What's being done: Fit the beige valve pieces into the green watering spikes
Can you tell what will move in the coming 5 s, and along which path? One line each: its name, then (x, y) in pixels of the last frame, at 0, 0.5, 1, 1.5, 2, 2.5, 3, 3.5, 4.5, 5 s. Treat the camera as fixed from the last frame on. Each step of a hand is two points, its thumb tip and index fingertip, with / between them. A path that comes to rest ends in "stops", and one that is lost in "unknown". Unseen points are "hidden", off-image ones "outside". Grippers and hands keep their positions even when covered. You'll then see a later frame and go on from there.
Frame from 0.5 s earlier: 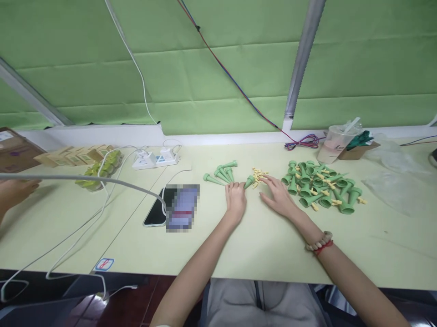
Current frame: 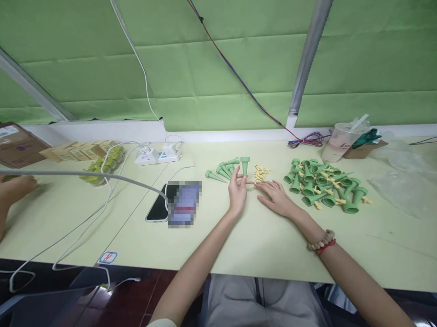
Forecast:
green watering spike: (245, 167) (245, 169) (243, 174) (243, 176) (251, 177) (256, 185) (258, 186) (257, 182) (262, 181) (257, 177)
beige valve piece: hidden (254, 186) (255, 188) (257, 193) (271, 177) (266, 182) (266, 184) (265, 181) (266, 188) (265, 180)
left hand: (246, 176)/(241, 166) (251, 176)/(245, 173) (250, 176)/(239, 171) (253, 178)/(240, 173) (264, 184)/(247, 168) (271, 194)/(254, 175) (266, 195)/(259, 178) (264, 193)/(256, 169) (263, 185)/(267, 176) (259, 180)/(258, 172)
right hand: (259, 197)/(253, 186) (263, 192)/(256, 187) (257, 196)/(252, 184) (257, 196)/(252, 190) (271, 178)/(269, 176) (268, 181)/(266, 179) (267, 185)/(266, 182) (266, 182)/(265, 181) (266, 184)/(270, 196) (267, 184)/(265, 185)

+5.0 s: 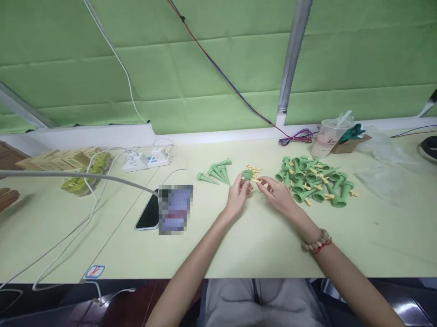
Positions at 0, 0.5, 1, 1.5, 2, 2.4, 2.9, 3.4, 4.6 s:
green watering spike: (248, 178) (249, 187) (252, 188) (252, 182) (253, 183) (258, 184) (261, 180) (255, 183) (248, 185)
beige valve piece: (255, 181) (258, 180) (260, 183) (258, 186) (263, 181) (265, 180) (264, 185) (260, 182) (253, 186)
left hand: (250, 181)/(249, 172) (254, 181)/(255, 176) (256, 187)/(255, 177) (256, 188)/(256, 176) (258, 186)/(258, 177) (263, 191)/(264, 188) (255, 191)/(262, 182) (260, 189)/(261, 182) (251, 190)/(251, 181)
right hand: (258, 185)/(256, 186) (260, 184)/(258, 182) (261, 186)/(256, 185) (263, 178)/(263, 196) (262, 183)/(261, 181) (265, 182)/(264, 187) (262, 178)/(273, 190) (262, 181)/(260, 186) (255, 187)/(251, 186)

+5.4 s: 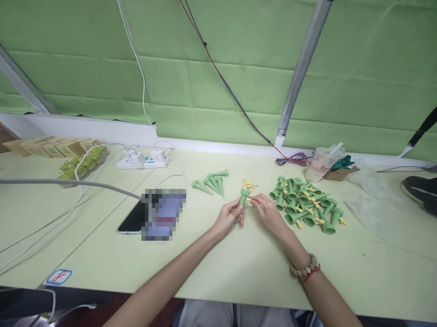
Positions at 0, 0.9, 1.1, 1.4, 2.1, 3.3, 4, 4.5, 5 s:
green watering spike: (221, 184) (221, 184) (221, 184) (221, 184) (221, 184) (221, 184) (221, 184) (219, 184) (224, 193)
left hand: (247, 206)/(250, 202) (247, 206)/(249, 199) (245, 208)/(249, 199) (244, 208)/(250, 199) (253, 210)/(254, 208) (238, 204)/(243, 198) (234, 202)/(232, 193) (232, 202)/(229, 193) (233, 202)/(237, 194)
right hand: (252, 200)/(247, 202) (249, 203)/(248, 202) (251, 204)/(250, 208) (250, 201)/(251, 212) (252, 203)/(251, 209) (319, 190)/(319, 178) (293, 190)/(317, 182) (249, 190)/(249, 180) (245, 194)/(245, 190)

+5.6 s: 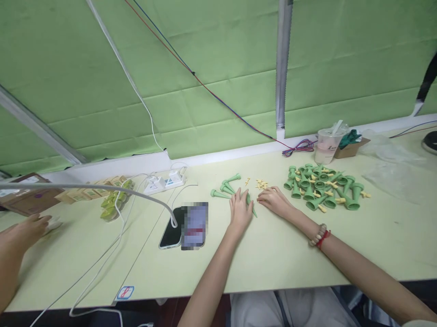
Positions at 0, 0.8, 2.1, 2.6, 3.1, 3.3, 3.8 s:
green watering spike: (250, 203) (248, 196) (246, 198) (249, 197) (254, 197) (260, 202) (263, 200)
beige valve piece: hidden hidden hidden hidden (267, 181) (267, 186) (271, 190)
left hand: (251, 201)/(250, 191) (251, 192)/(241, 186) (248, 191)/(240, 190) (249, 192)/(243, 189) (253, 191)/(254, 190) (259, 194)/(264, 194) (267, 202)/(266, 191)
right hand: (259, 200)/(258, 203) (271, 187)/(269, 185) (252, 174)/(250, 175) (247, 178)/(247, 179) (266, 178)/(263, 176) (269, 186)/(267, 185) (272, 189)/(269, 187)

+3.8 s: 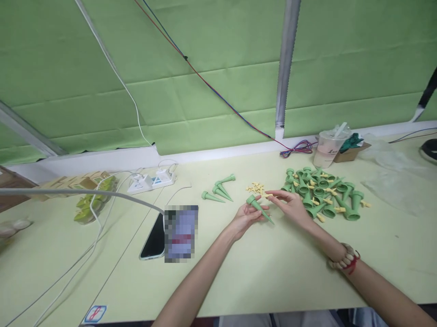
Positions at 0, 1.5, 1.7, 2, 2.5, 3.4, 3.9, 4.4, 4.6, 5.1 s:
green watering spike: (258, 206) (252, 211) (249, 211) (245, 217) (250, 216) (249, 212) (255, 215) (252, 209) stops
beige valve piece: (268, 197) (265, 197) (267, 196) (258, 208) (257, 215) (255, 217) (261, 221) (257, 214) stops
left hand: (263, 211)/(262, 197) (253, 197)/(258, 197) (248, 194)/(256, 201) (242, 197)/(255, 202) (243, 201)/(253, 208) (242, 206)/(249, 207) (254, 214)/(258, 211) (248, 201)/(255, 204) (249, 201)/(257, 208) (248, 203)/(253, 204)
right hand: (269, 196)/(265, 194) (265, 200)/(263, 197) (267, 198)/(265, 195) (260, 210)/(259, 207) (260, 215)/(255, 215) (257, 219)/(256, 219) (260, 218)/(266, 233) (261, 217)/(256, 215) (261, 219)/(256, 224) (255, 217)/(257, 226)

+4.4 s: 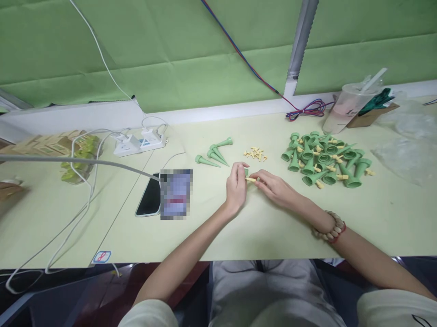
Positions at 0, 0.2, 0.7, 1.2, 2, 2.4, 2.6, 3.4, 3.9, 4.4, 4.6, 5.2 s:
green watering spike: (246, 174) (247, 177) (246, 176) (249, 183) (248, 182) (249, 180) stops
beige valve piece: (251, 180) (251, 183) (250, 180) (254, 189) (250, 190) (255, 187) (252, 184) (257, 190) (252, 185) (251, 187) (251, 187) (254, 185)
left hand: (242, 166)/(249, 169) (243, 167)/(251, 174) (241, 168)/(247, 170) (247, 181)/(251, 178) (241, 177)/(251, 179) (247, 177)/(253, 177) (247, 175)/(252, 178) (247, 179)/(255, 179) (243, 173)/(251, 175) (245, 176)/(254, 176) (246, 173)/(253, 173) (248, 173)/(256, 172)
right hand: (255, 183)/(249, 180) (254, 184)/(249, 189) (248, 183)/(250, 191) (251, 178)/(261, 196) (251, 184)/(260, 205) (252, 182)/(261, 196) (252, 186)/(259, 196) (251, 189)/(260, 204) (250, 187)/(253, 191) (247, 189)/(253, 192) (247, 189)/(255, 192) (253, 179)/(259, 194)

